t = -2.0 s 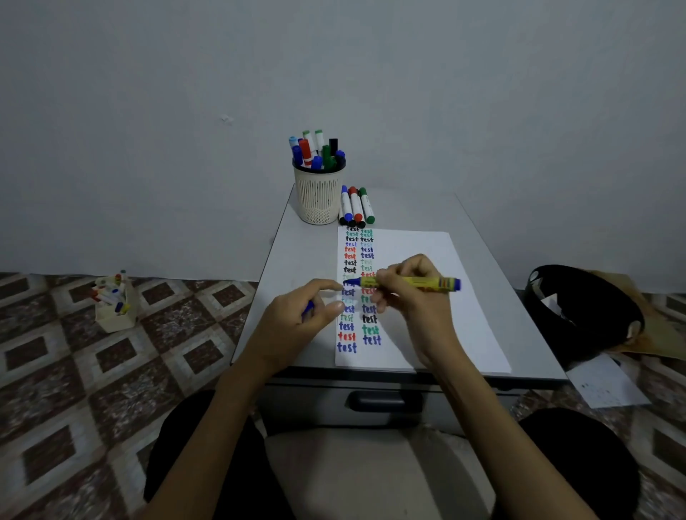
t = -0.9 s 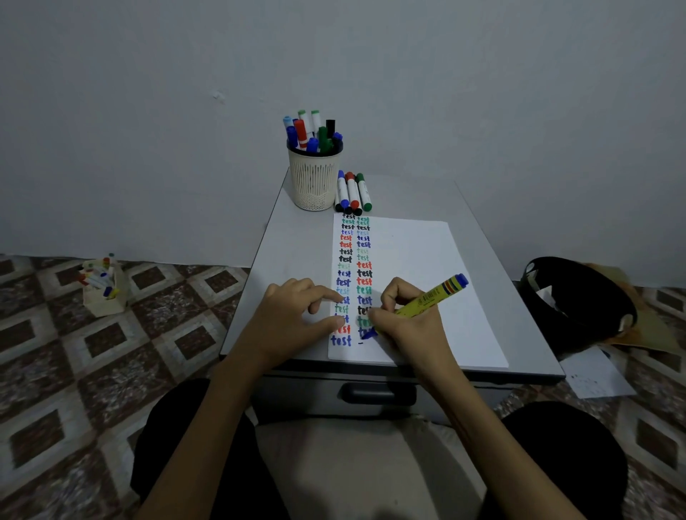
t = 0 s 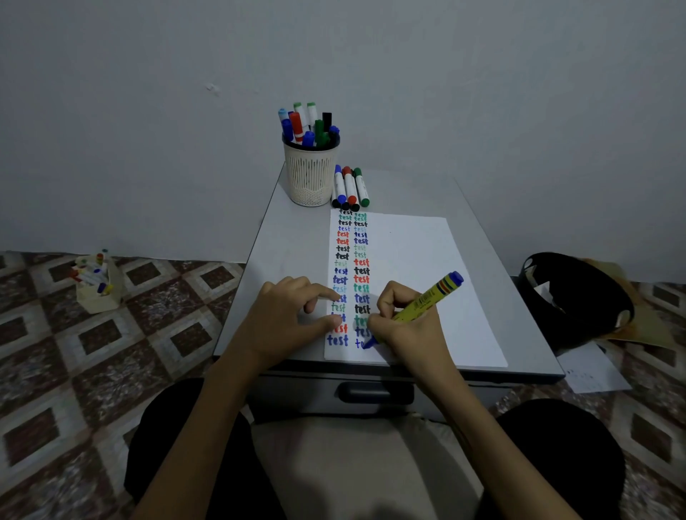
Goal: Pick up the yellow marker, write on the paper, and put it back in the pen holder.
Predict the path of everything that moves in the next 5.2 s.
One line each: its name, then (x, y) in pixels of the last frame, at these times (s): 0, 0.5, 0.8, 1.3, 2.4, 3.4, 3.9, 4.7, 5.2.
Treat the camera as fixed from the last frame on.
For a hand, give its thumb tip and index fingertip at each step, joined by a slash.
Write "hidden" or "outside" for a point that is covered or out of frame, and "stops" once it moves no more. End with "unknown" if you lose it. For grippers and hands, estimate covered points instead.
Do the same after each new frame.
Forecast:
yellow marker with blue ends: (415, 308) (423, 308) (428, 306) (437, 304) (375, 300) (357, 298) (334, 247) (311, 124) hidden
blue marker cap: hidden hidden hidden hidden (316, 299) (304, 290) (308, 253) (310, 119) hidden
left hand: (341, 315)/(339, 297) (343, 314)/(339, 296) (343, 315)/(339, 296) (323, 297)/(334, 291) (324, 306)/(327, 289) (318, 294)/(317, 283) (321, 284)/(306, 241) (336, 298)/(337, 281) (341, 306)/(338, 285)
right hand: (369, 317)/(392, 321) (374, 315)/(395, 320) (379, 312)/(398, 318) (381, 297)/(405, 307) (371, 302)/(368, 290) (366, 299)/(369, 296) (335, 251)/(332, 239) (317, 121)/(310, 108) (366, 194)/(357, 190)

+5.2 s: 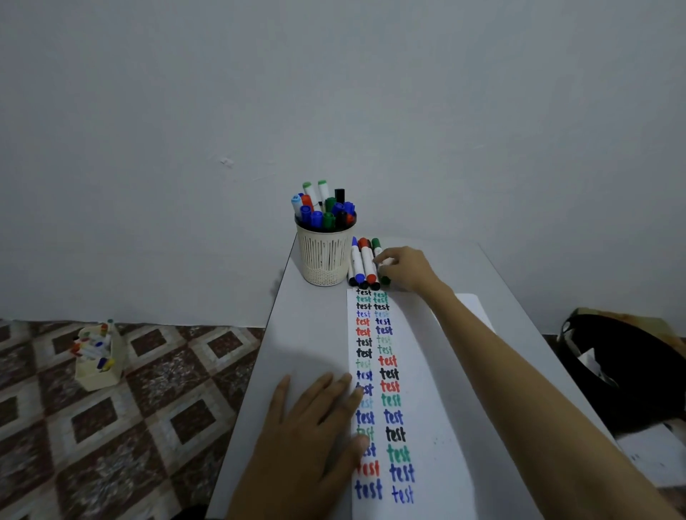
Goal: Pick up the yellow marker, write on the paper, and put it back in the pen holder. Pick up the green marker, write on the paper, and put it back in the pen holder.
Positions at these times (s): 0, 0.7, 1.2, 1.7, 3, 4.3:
white marker with green ends: (381, 261) (439, 267) (439, 327) (472, 319) (413, 266) (421, 262)
green marker cap: (385, 279) (407, 289) (400, 324) (391, 375) hidden hidden
left hand: (367, 432)/(362, 394) (379, 407)/(372, 354) (408, 340)/(414, 349) (412, 346)/(419, 344) (371, 354)/(378, 338) (372, 354)/(379, 338)
right hand: (385, 268)/(375, 264) (438, 247)/(432, 255) (405, 326)/(404, 319) (431, 311)/(445, 310) (384, 284)/(397, 278) (391, 280)/(405, 276)

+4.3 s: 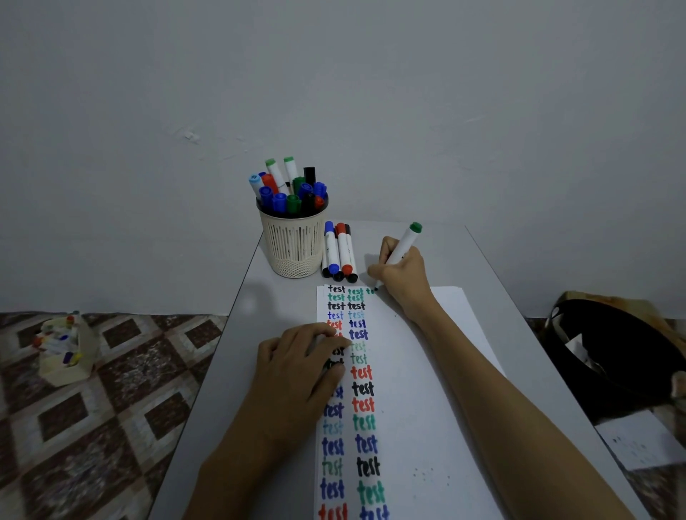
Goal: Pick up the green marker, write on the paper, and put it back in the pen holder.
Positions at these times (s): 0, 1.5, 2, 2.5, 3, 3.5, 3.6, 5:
white marker with green ends: (399, 253) (417, 240) (387, 309) (382, 318) (353, 337) (351, 330) (345, 329) hidden
left hand: (340, 360)/(351, 340) (315, 349)/(321, 336) (314, 343)/(324, 326) (316, 342)/(323, 323) (312, 347)/(318, 330) (314, 340)/(316, 321) (312, 336)/(308, 308) (322, 344)/(323, 326)
right hand: (369, 271)/(383, 266) (398, 230)/(400, 233) (375, 313)/(388, 302) (374, 321)/(387, 309) (350, 341)/(343, 330) (334, 341)/(333, 320) (330, 338)/(326, 320) (355, 255)/(346, 245)

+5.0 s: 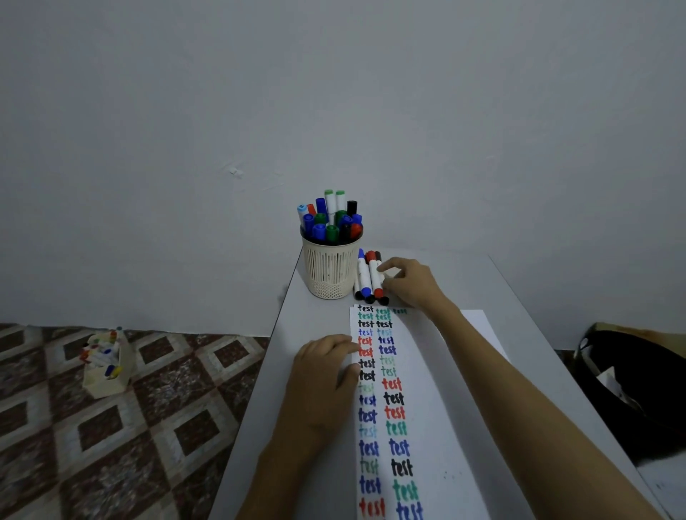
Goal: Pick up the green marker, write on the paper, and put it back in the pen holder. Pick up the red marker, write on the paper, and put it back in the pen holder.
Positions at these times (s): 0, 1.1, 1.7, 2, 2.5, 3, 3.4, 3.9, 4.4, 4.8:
white marker with red ends: (375, 274) (399, 265) (403, 338) (407, 347) (407, 349) (446, 314) (441, 280) (429, 285) stops
red marker cap: (379, 293) (383, 264) (365, 357) (369, 374) (366, 376) (352, 370) (367, 371) (372, 366) stops
left hand: (358, 360)/(358, 344) (356, 358)/(356, 342) (377, 361)/(371, 361) (385, 368)/(378, 363) (385, 373)/(378, 372) (382, 361)/(379, 365) (378, 371)/(376, 340) (380, 373)/(375, 347) (382, 373)/(375, 350) (381, 373)/(376, 352)
right hand: (385, 280)/(377, 270) (394, 270)/(398, 262) (366, 346)/(381, 334) (363, 357)/(388, 353) (364, 355)/(388, 352) (402, 312)/(416, 315) (405, 284)/(424, 284) (396, 303)/(412, 293) stops

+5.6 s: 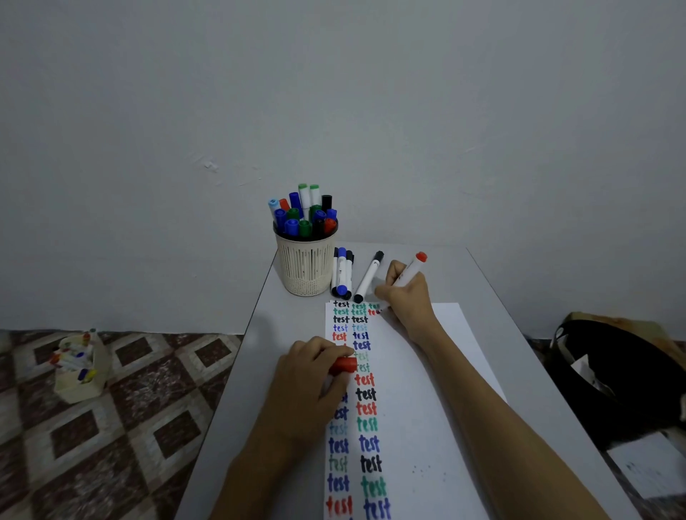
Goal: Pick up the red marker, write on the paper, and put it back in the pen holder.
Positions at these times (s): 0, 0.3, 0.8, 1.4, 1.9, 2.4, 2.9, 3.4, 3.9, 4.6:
white marker with red ends: (404, 279) (410, 279) (405, 278) (393, 297) (396, 327) (370, 337) (361, 349) (349, 343) (332, 146) (308, 207)
red marker cap: (344, 365) (344, 365) (344, 364) (333, 351) (329, 347) (324, 345) (320, 350) (311, 341) (341, 112) (308, 204)
left hand: (352, 370)/(351, 349) (352, 371)/(352, 349) (351, 370)/(351, 351) (334, 357)/(338, 342) (331, 353)/(336, 341) (328, 349)/(331, 340) (326, 353)/(328, 339) (319, 342)/(318, 322) (334, 350)/(328, 319) (336, 355)/(329, 320)
right hand: (376, 293)/(391, 288) (383, 290)/(395, 288) (380, 292)/(392, 287) (386, 298)/(383, 291) (388, 328)/(397, 324) (371, 339)/(374, 330) (355, 343)/(349, 347) (337, 350)/(331, 332) (329, 145)/(350, 91) (374, 257)/(360, 238)

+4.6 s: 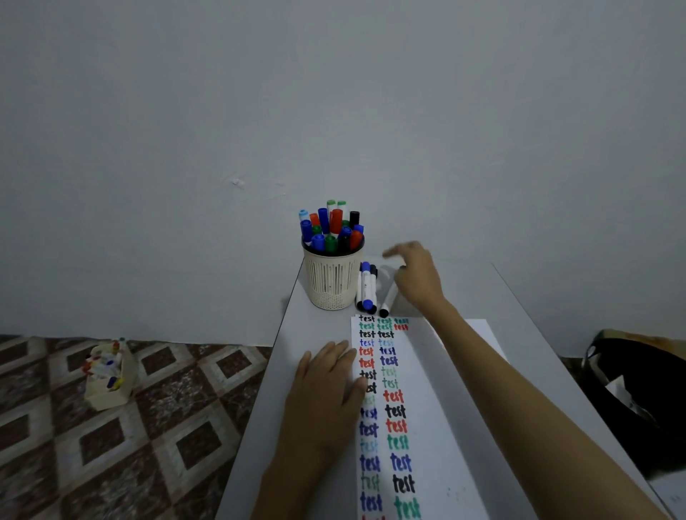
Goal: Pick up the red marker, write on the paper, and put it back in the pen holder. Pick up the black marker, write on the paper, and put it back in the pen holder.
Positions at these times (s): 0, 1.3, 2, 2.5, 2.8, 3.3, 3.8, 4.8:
white marker with black ends: (390, 296) (406, 348) (440, 302) (435, 301) (431, 300) (435, 300) (434, 299) (440, 297)
black marker cap: (384, 313) hidden hidden (344, 366) hidden hidden hidden (347, 366)
left hand: (365, 371)/(356, 335) (383, 374)/(382, 376) (364, 372)/(372, 361) (349, 364)/(356, 347) (352, 366)/(362, 364) (352, 369)/(364, 369) (357, 364)/(364, 369) (352, 365)/(359, 353)
right hand: (399, 272)/(384, 253) (366, 353)/(390, 353) (401, 304)/(417, 306) (401, 316)/(418, 312) (399, 318)/(414, 315) (404, 318)/(419, 315) (402, 314)/(417, 314) (409, 310)/(423, 311)

